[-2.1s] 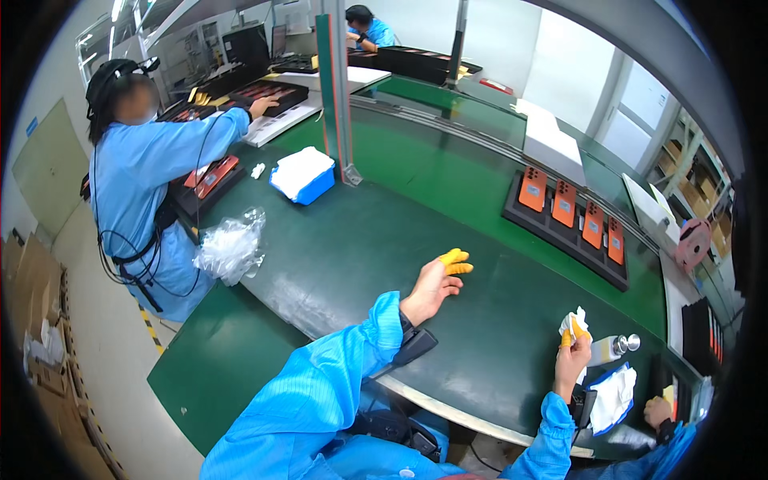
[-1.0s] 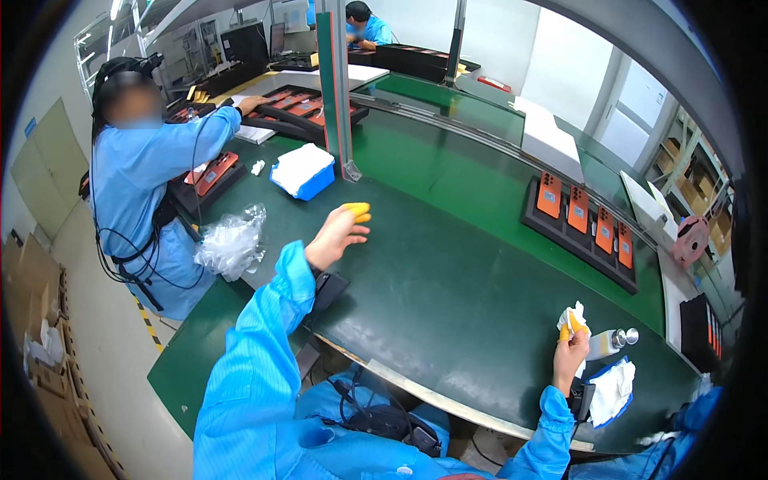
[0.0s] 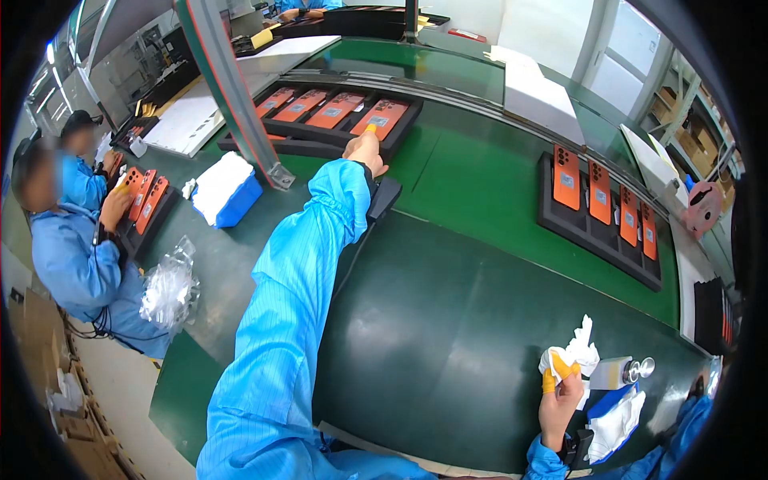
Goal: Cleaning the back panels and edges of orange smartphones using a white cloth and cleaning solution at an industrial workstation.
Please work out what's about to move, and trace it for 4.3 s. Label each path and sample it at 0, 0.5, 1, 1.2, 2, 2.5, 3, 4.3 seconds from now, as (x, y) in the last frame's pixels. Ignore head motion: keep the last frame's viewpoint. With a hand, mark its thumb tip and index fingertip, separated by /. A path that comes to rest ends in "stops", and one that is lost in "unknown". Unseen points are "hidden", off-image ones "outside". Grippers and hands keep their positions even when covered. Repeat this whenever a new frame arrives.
white cleaning cloth: (556, 362) (547, 366) (549, 358) (572, 343) hidden hidden (530, 335) (486, 441)
black foam phone tray: (329, 116) (338, 117) (374, 139) (421, 208) (438, 328) (421, 355) (364, 384) (365, 373)
black foam phone tray: (300, 145) (306, 148) (327, 170) (354, 198) (364, 326) (371, 376) hidden hidden
orange smartphone: (379, 119) (389, 120) (437, 152) (475, 233) (505, 377) (508, 386) (457, 404) (478, 432)
orange smartphone: (335, 110) (343, 113) (383, 133) (430, 190) (466, 320) (446, 348) (380, 386) (396, 395)
orange smartphone: (299, 106) (311, 106) (340, 122) (395, 167) (420, 291) (384, 331) (315, 370) (320, 365)
orange smartphone: (272, 102) (282, 103) (304, 112) (363, 135) (373, 256) (323, 287) (250, 334) (257, 325)
left hand: (368, 131)/(368, 144) (383, 136)/(382, 137) (432, 204)/(438, 179) (454, 253)/(456, 250) (302, 226)/(285, 202) (265, 262)/(273, 247) (197, 340)/(200, 313) (442, 465)/(452, 451)
right hand: (546, 375)/(552, 360) (539, 380)/(542, 365) (541, 373)/(544, 357) (561, 360)/(566, 343) (563, 370)/(566, 357) (562, 346)/(562, 331) (518, 354)/(523, 336) (502, 456)/(492, 438)

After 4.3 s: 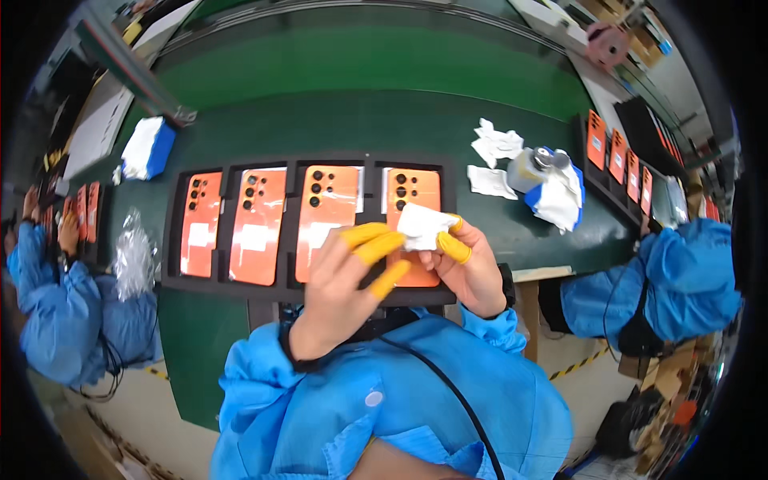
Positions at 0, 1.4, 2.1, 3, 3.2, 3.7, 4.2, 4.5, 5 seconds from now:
white cleaning cloth: (424, 226) (384, 252) (435, 245) (475, 236) (506, 227) (554, 161) (459, 195) (435, 162) (443, 138)
orange smartphone: (413, 216) (413, 216) (413, 216) (422, 217) (418, 199) (414, 186) (422, 195) (422, 192) (414, 199)
left hand: (398, 266)/(392, 237) (368, 242)/(359, 213) (420, 234)/(410, 204) (423, 256)/(406, 213) (399, 252)/(391, 213) (394, 243)/(383, 241) (400, 255)/(388, 255) stops
right hand: (448, 236)/(428, 221) (405, 251)/(389, 226) (448, 252)/(444, 237) (498, 226)/(482, 203) (516, 220)/(498, 210) (551, 181)/(551, 160) (473, 216)/(465, 201) (444, 190)/(435, 176) (443, 170)/(436, 154)

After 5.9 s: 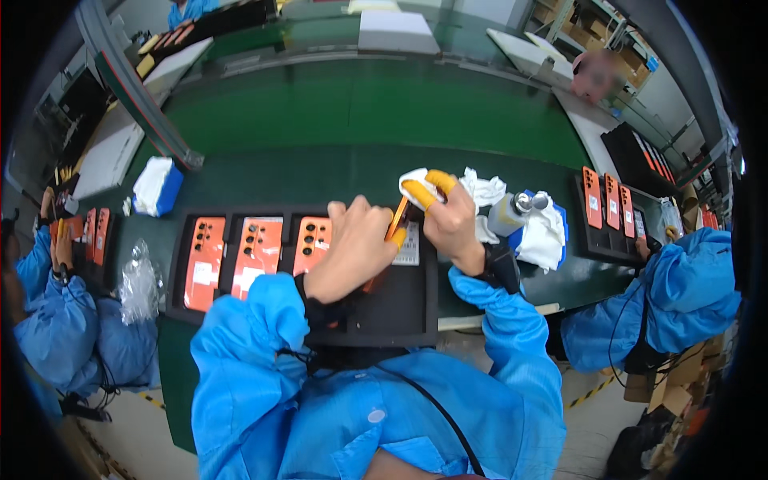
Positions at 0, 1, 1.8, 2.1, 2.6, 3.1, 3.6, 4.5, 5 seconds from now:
white cleaning cloth: (414, 186) (424, 141) (426, 143) (363, 177) (375, 157) (352, 165) (319, 209) (482, 111) (442, 122)
orange smartphone: (394, 228) (362, 189) (376, 219) (350, 204) (351, 198) (322, 190) (320, 183) (391, 232) (381, 251)
left hand: (396, 236)/(381, 235) (331, 205)/(333, 181) (355, 210)/(380, 210) (328, 196)/(359, 194) (322, 189)/(354, 189) (299, 192)/(319, 184) (295, 192)/(319, 182) (416, 250)/(396, 218) (318, 309)/(288, 289)
right hand: (424, 203)/(410, 185) (432, 175)/(421, 138) (428, 165)/(423, 138) (384, 208)/(357, 185) (388, 182)/(366, 155) (362, 189)/(347, 162) (345, 243)/(324, 216) (493, 148)/(490, 108) (462, 155)/(443, 117)

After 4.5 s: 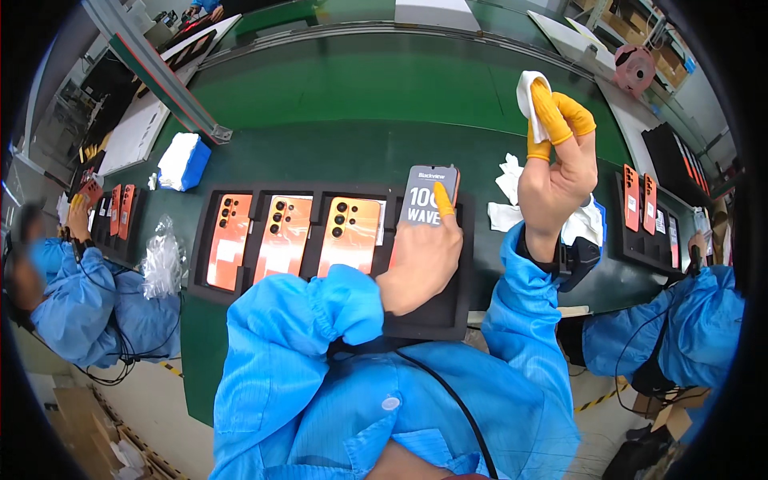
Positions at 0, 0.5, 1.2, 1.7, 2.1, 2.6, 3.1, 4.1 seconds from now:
white cleaning cloth: (530, 96) (488, 104) (370, 181) (368, 224) (405, 163) (398, 163) (381, 138) (386, 137)
orange smartphone: (426, 216) (417, 255) stops
orange smartphone: (349, 246) (349, 246) (354, 238) (361, 223) (355, 229) (353, 227) (347, 183) (337, 209)
left hand: (450, 236)/(432, 201) (344, 290)/(314, 268) (362, 264)/(339, 246) (359, 268)/(349, 253) (357, 262)/(342, 248) (361, 254)/(341, 235) (356, 199)/(348, 191) (321, 200)/(336, 193)
right hand: (539, 137)/(540, 94) (507, 142)/(491, 99) (401, 196)/(365, 178) (391, 249)/(359, 235) (419, 190)/(396, 172) (416, 183)/(391, 160) (401, 173)/(376, 141) (408, 178)/(387, 132)

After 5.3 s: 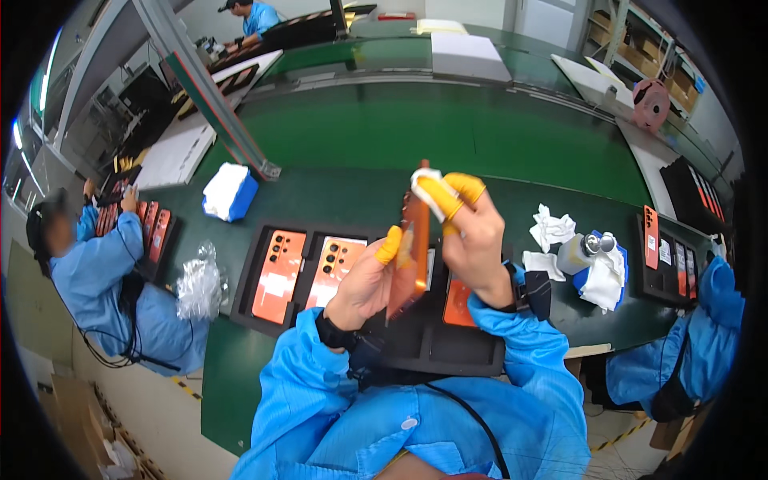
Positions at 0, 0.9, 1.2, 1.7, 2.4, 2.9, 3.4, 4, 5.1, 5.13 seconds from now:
white cleaning cloth: (426, 188) (409, 218) (427, 195) (435, 180) (397, 222) (415, 264) (373, 260) (341, 276) (356, 184) (357, 181)
orange smartphone: (410, 246) (405, 208) (401, 225) (398, 260) (398, 267) stops
orange smartphone: (334, 276) (334, 276) (334, 276) (334, 276) (334, 276) (343, 284) (332, 281) (350, 257) (343, 211) (339, 208)
left hand: (387, 228)/(413, 235) (384, 219)/(398, 217) (384, 222)/(398, 222) (399, 251)/(389, 244) (317, 308)/(300, 291) (343, 323)/(318, 296) (339, 308)/(307, 292) (341, 297)/(301, 273) (340, 234)/(331, 225) (336, 229)/(330, 216)
right hand: (452, 218)/(426, 187) (425, 258)/(408, 231) (434, 234)/(424, 203) (454, 212)/(439, 177) (427, 239)/(403, 221) (430, 280)/(422, 265) (404, 274)/(375, 261) (369, 293)/(345, 286) (384, 209)/(356, 184) (381, 206)/(353, 179)

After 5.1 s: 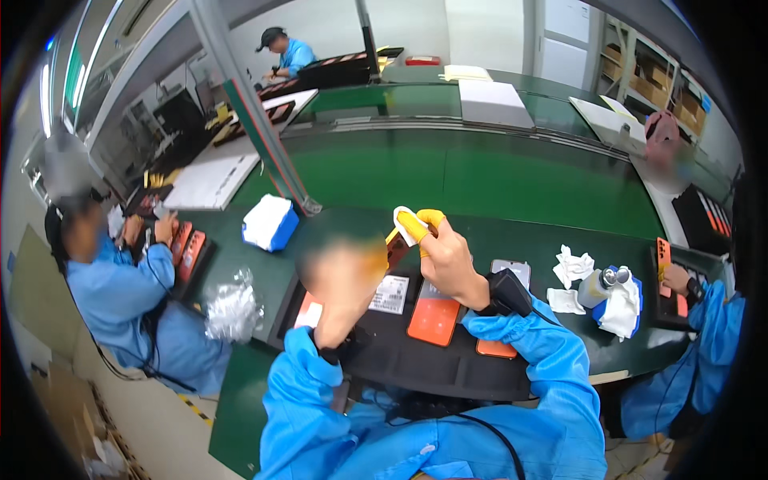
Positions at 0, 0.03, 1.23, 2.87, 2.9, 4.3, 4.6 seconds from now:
white cleaning cloth: (404, 222) (407, 218) (441, 216) (410, 239) (411, 239) (418, 224) (414, 232)
orange smartphone: (390, 246) (387, 243) (394, 269) (383, 250) (383, 249) (384, 273) (386, 280)
left hand: (385, 268)/(377, 259) (382, 262)/(376, 250) (376, 255)/(396, 262) (362, 248)/(382, 243) (361, 249)/(381, 243) (402, 294)/(371, 276) (344, 314)/(331, 293)
right hand: (427, 246)/(405, 221) (426, 243)/(405, 217) (452, 242)/(443, 214) (419, 277)/(408, 251) (420, 276)/(409, 250) (435, 250)/(427, 231) (434, 256)/(422, 239)

